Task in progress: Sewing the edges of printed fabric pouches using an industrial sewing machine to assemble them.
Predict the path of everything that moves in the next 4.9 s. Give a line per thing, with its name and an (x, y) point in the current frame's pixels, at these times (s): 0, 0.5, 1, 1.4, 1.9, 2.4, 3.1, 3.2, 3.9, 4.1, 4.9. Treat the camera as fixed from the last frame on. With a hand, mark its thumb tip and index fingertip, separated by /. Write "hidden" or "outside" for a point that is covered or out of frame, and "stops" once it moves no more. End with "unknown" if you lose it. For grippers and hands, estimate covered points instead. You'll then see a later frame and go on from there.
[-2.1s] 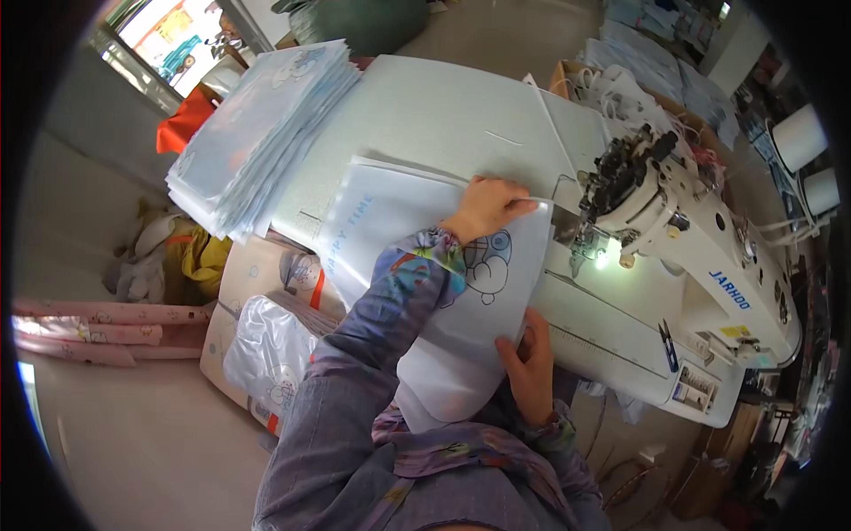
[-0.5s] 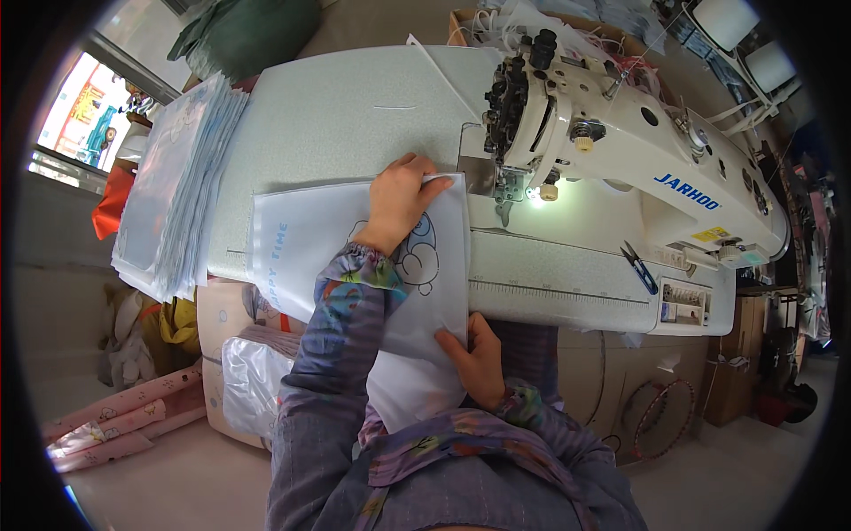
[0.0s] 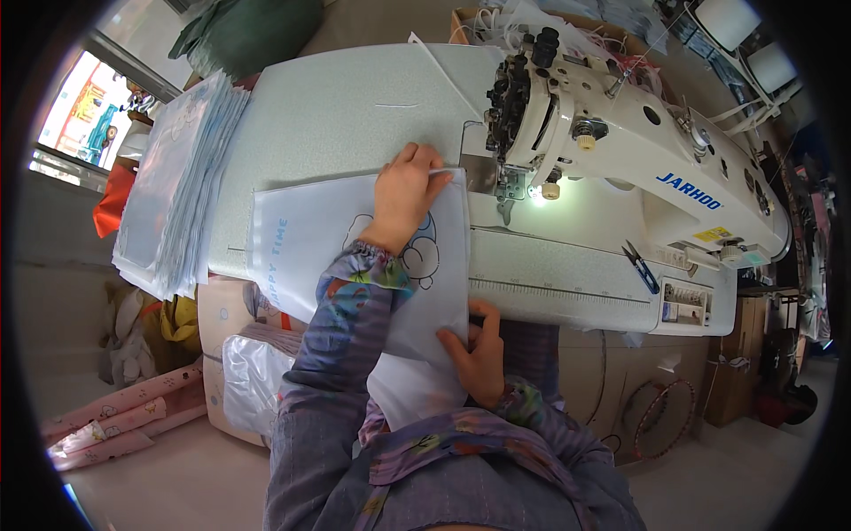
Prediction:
light blue puppy-print fabric pouch: (410, 295) (370, 271) (375, 257) (409, 290) (384, 280) (377, 282) (385, 267) (391, 266) (392, 216) (394, 190) (388, 145)
left hand: (446, 173)/(435, 168) (500, 237)/(499, 197) (499, 222)/(497, 194) (375, 217)/(364, 203) (274, 311)/(281, 307) (278, 312)/(288, 299) (279, 315)/(285, 314) (281, 313)/(287, 313) (284, 234)/(280, 234) (288, 209)/(283, 216) (294, 188)/(281, 194)
right hand: (442, 328)/(452, 313) (459, 355)/(470, 323) (462, 355)/(470, 317) (470, 354)/(494, 314) (456, 363)/(452, 344) (453, 374)/(452, 350) (503, 268)/(503, 230) (496, 239)/(496, 199) (492, 249)/(493, 207) (492, 249)/(492, 208) (462, 258)/(477, 200)

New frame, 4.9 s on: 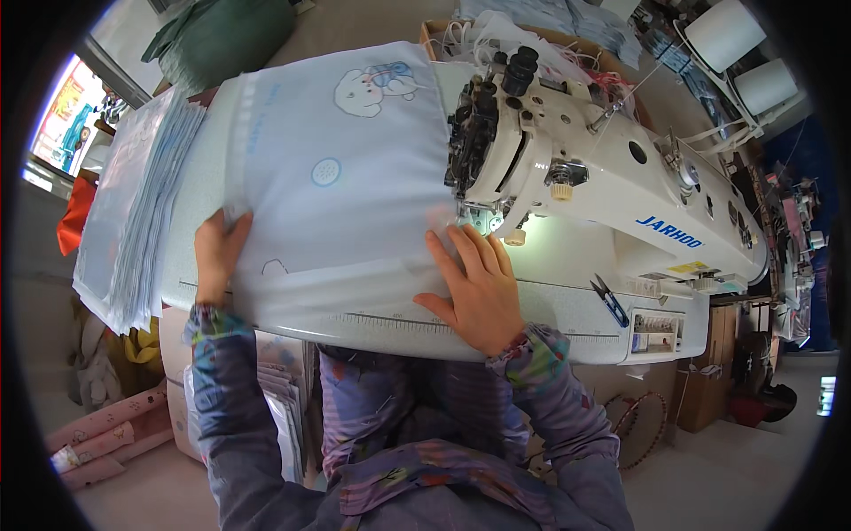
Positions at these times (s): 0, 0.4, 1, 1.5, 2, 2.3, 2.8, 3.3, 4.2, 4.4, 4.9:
light blue puppy-print fabric pouch: (340, 173) (316, 239) (332, 274) (341, 257) (347, 204) (349, 177) (332, 203) (335, 267) (351, 240) (354, 218) (364, 156)
left hand: (245, 217)/(232, 222) (270, 328)/(259, 314) (197, 326)/(212, 311) (203, 328)/(207, 324) (210, 276)/(202, 269) (217, 244)/(200, 229) (240, 333)/(233, 301) (348, 417)/(354, 414) (242, 337)/(244, 332) (238, 309)/(241, 309) (251, 230)/(235, 252)
right hand: (417, 298)/(434, 235) (431, 294)/(448, 240) (442, 322)/(440, 269) (449, 314)/(444, 257) (450, 312)/(445, 258) (435, 308)/(442, 249) (435, 289)/(450, 233) (439, 301)/(451, 251) (452, 295)/(460, 245) stops

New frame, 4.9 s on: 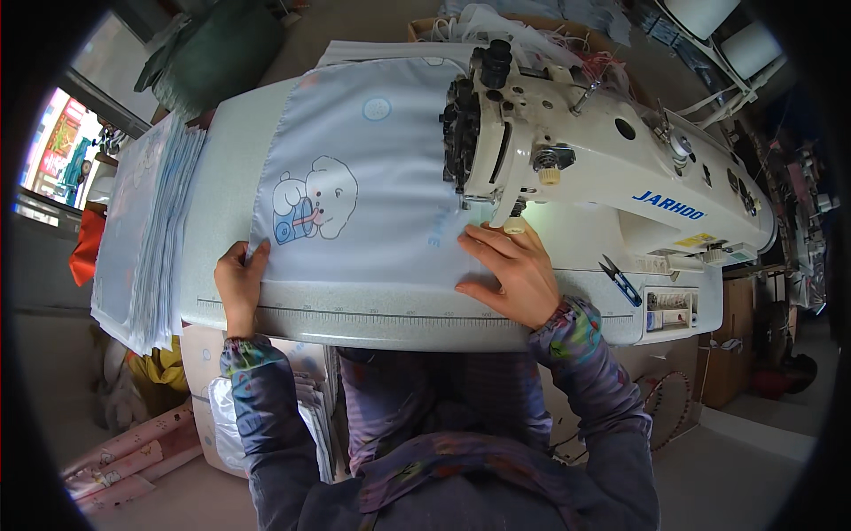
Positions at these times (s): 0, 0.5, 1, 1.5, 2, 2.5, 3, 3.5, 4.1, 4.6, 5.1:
light blue puppy-print fabric pouch: (364, 162) (368, 126) (367, 121) (336, 152) (338, 312) (343, 296) (340, 237) (342, 176) (346, 128) (332, 131) (281, 299)
left hand: (263, 244)/(250, 266) (262, 199)/(253, 208) (260, 207)/(281, 184) (262, 275)/(281, 248) (414, 441)/(439, 418) (422, 426)/(443, 409) (433, 357)/(449, 338) (427, 288)/(452, 272) (435, 213)/(449, 207) (436, 208)/(446, 194) (301, 398)/(296, 373)
right hand: (465, 287)/(466, 240) (464, 286)/(467, 239) (462, 281)/(467, 234) (466, 276)/(470, 235) (457, 267)/(464, 232) (464, 269)/(468, 231) (476, 263)/(468, 237) (484, 255)/(469, 235) (490, 249)/(480, 237) (473, 252)/(468, 241) (373, 360)/(356, 356)

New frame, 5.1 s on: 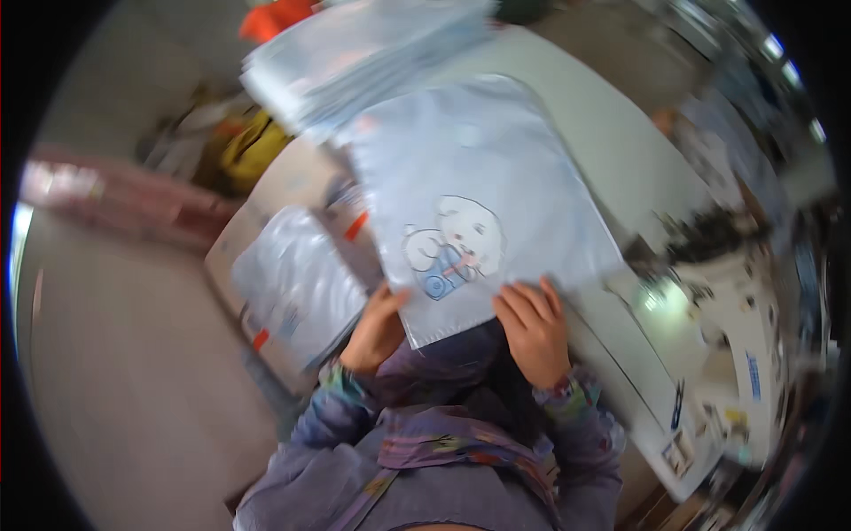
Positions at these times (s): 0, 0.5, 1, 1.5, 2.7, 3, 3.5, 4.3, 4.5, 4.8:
light blue puppy-print fabric pouch: (472, 206) (311, 279) (296, 280) (333, 267) stops
light blue puppy-print fabric pouch: (359, 46) (359, 46) (359, 46) (364, 27) (494, 265) (509, 275) (503, 284) (497, 274) (502, 270) (511, 261)
left hand: (411, 291)/(418, 268) (301, 354)/(296, 348) (293, 354)/(288, 352) (365, 74)/(355, 54) (600, 215)/(599, 199) (618, 230)/(608, 219) (614, 236)/(604, 225) (611, 249)/(617, 237) (611, 301)/(627, 279) (621, 304)/(642, 278)
right hand: (506, 316)/(498, 301) (477, 369)/(473, 351) (503, 366)/(502, 350) (509, 362)/(510, 345) (555, 326)/(578, 300) (553, 335)/(580, 310) (518, 362)/(521, 347) (530, 366)/(561, 351) (522, 382)/(541, 365) (529, 378)/(547, 362)

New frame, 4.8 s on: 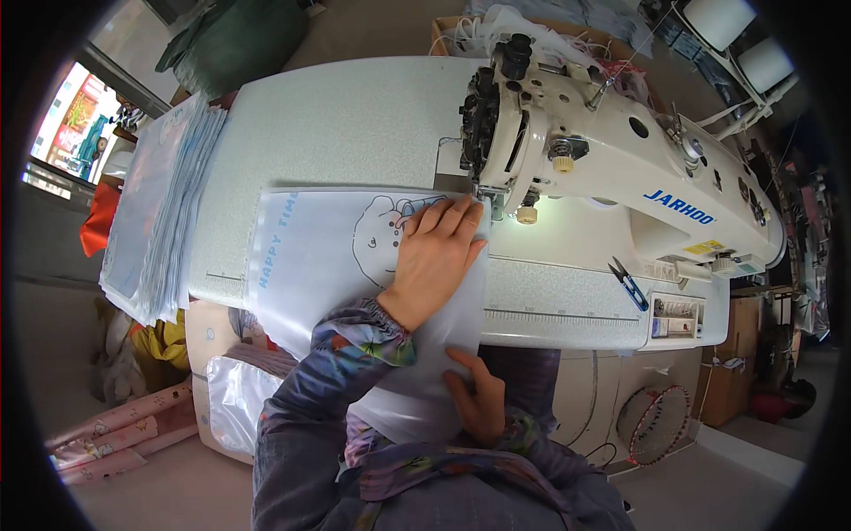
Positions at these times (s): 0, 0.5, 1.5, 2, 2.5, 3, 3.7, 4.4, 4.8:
light blue puppy-print fabric pouch: (356, 292) (356, 280) (368, 297) (368, 297) (367, 251) (371, 186) (358, 159) (343, 252) (358, 266)
left hand: (478, 246)/(476, 207) (473, 235)/(470, 210) (261, 338)/(272, 333) (269, 345)/(274, 335) (257, 295)/(260, 287) (270, 229)/(266, 237) (275, 223)/(263, 229) (211, 290)/(213, 276) (234, 331)/(229, 320)
right hand: (446, 375)/(450, 351) (438, 383)/(443, 350) (452, 376)/(446, 354) (450, 384)/(467, 344) (454, 355)/(469, 306) (466, 300)/(469, 269) (457, 268)/(468, 223) (466, 272)/(467, 230) (470, 288)/(469, 237)

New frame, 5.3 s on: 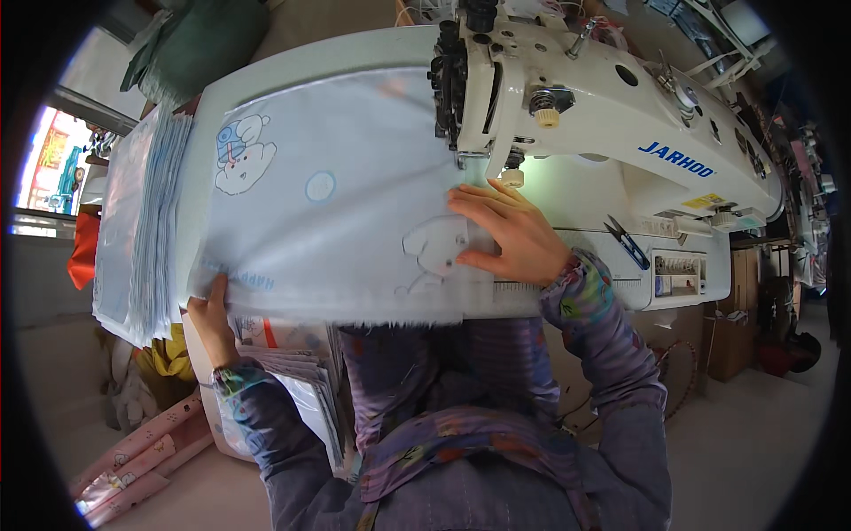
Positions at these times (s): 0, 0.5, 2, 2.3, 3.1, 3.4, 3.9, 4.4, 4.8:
light blue puppy-print fabric pouch: (339, 192) (335, 149) (356, 243) (359, 221) (353, 120) (353, 96) (353, 86) (330, 271) (339, 281)
left hand: (219, 276)/(217, 275) (223, 237)/(209, 235) (268, 342)/(278, 346) (264, 338)/(270, 343) (254, 224)/(244, 237) (257, 192)/(243, 207) (250, 183)/(267, 155) (398, 410)/(421, 382) (425, 408)/(447, 382)
right hand: (462, 257)/(455, 204) (453, 257)/(449, 199) (460, 256)/(462, 200) (464, 257)/(461, 204) (469, 256)/(462, 207) (469, 251)/(463, 204) (467, 248)/(461, 201) (452, 234)/(455, 195) (460, 232)/(463, 193)

